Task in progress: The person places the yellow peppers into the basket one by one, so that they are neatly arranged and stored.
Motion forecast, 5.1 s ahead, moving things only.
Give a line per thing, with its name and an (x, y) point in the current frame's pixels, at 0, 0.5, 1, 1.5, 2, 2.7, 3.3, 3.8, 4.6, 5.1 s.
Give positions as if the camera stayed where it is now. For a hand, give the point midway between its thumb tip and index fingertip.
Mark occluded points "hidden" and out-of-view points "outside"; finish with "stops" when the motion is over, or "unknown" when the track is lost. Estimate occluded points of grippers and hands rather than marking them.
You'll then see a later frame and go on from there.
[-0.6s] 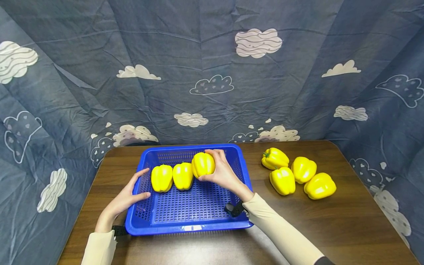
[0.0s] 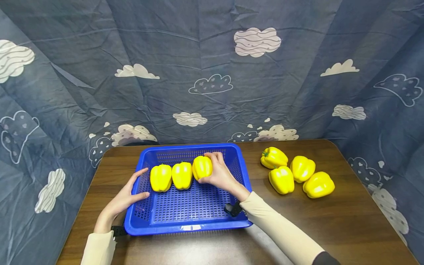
yellow bell pepper: (202, 168) (202, 170) (202, 174) (202, 174) (204, 177) stops
right hand: (208, 167) (208, 169) (208, 173) (209, 173) (213, 171) (228, 163) (252, 165) (272, 170) (292, 173) (291, 175)

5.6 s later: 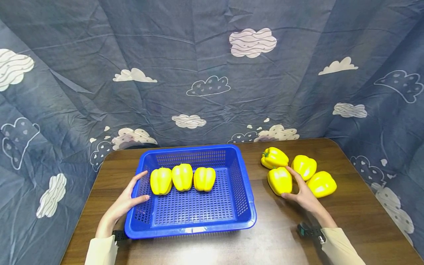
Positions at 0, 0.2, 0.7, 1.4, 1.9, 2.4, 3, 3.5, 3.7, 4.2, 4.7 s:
yellow bell pepper: (280, 181) (279, 181) (278, 180) (275, 173) (261, 174) (230, 182) (193, 192) (176, 196) (172, 197) (164, 207) (159, 209)
right hand: (289, 179) (288, 179) (288, 178) (286, 172) (272, 172) (239, 179) (200, 190) (184, 194) (180, 194) (171, 204) (166, 206)

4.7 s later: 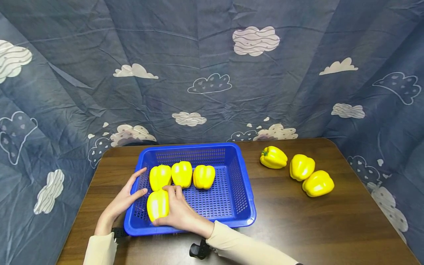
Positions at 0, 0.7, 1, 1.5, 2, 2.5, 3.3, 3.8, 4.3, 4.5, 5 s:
right hand: (166, 204) (167, 205) (169, 203) (178, 199) (197, 191) (223, 185) (275, 180) (299, 185) (318, 184) (321, 184) (328, 183)

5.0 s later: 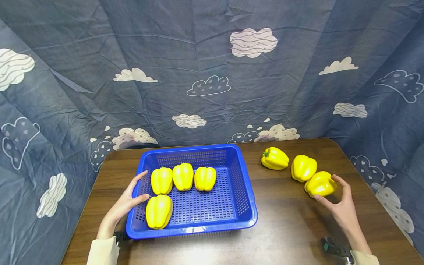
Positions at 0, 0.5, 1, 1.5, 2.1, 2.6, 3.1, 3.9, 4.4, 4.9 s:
yellow bell pepper: (321, 185) (321, 185) (320, 184) (321, 184) (319, 179) (307, 176) (289, 173) (258, 173) (231, 185) (202, 193)
right hand: (330, 184) (332, 185) (327, 184) (328, 184) (327, 179) (315, 175) (298, 173) (269, 172) (241, 183) (212, 191)

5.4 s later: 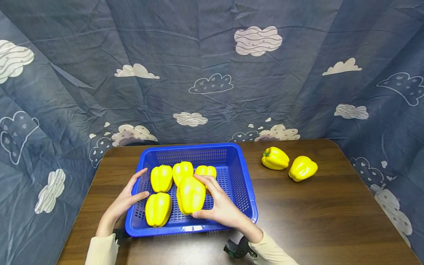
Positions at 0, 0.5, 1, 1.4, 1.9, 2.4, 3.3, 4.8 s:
yellow bell pepper: (191, 195) (183, 200) (182, 203) (181, 205) (182, 208) stops
right hand: (199, 193) (191, 199) (190, 202) (188, 204) (190, 203) (193, 200) (210, 190) (269, 175)

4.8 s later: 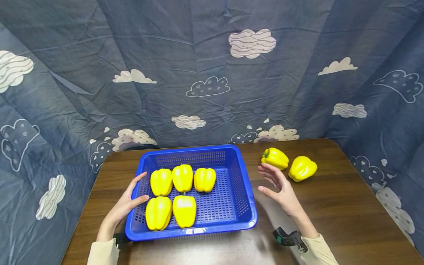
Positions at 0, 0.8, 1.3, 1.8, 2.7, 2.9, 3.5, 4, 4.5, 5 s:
yellow bell pepper: (303, 169) (303, 169) (303, 169) (303, 169) (301, 168) (303, 167) (299, 164) (283, 162) (267, 165) (248, 175)
right hand: (267, 175) (301, 170) (311, 170) (315, 169) (310, 168) (311, 168) (309, 165) (294, 163) (279, 166) (259, 175)

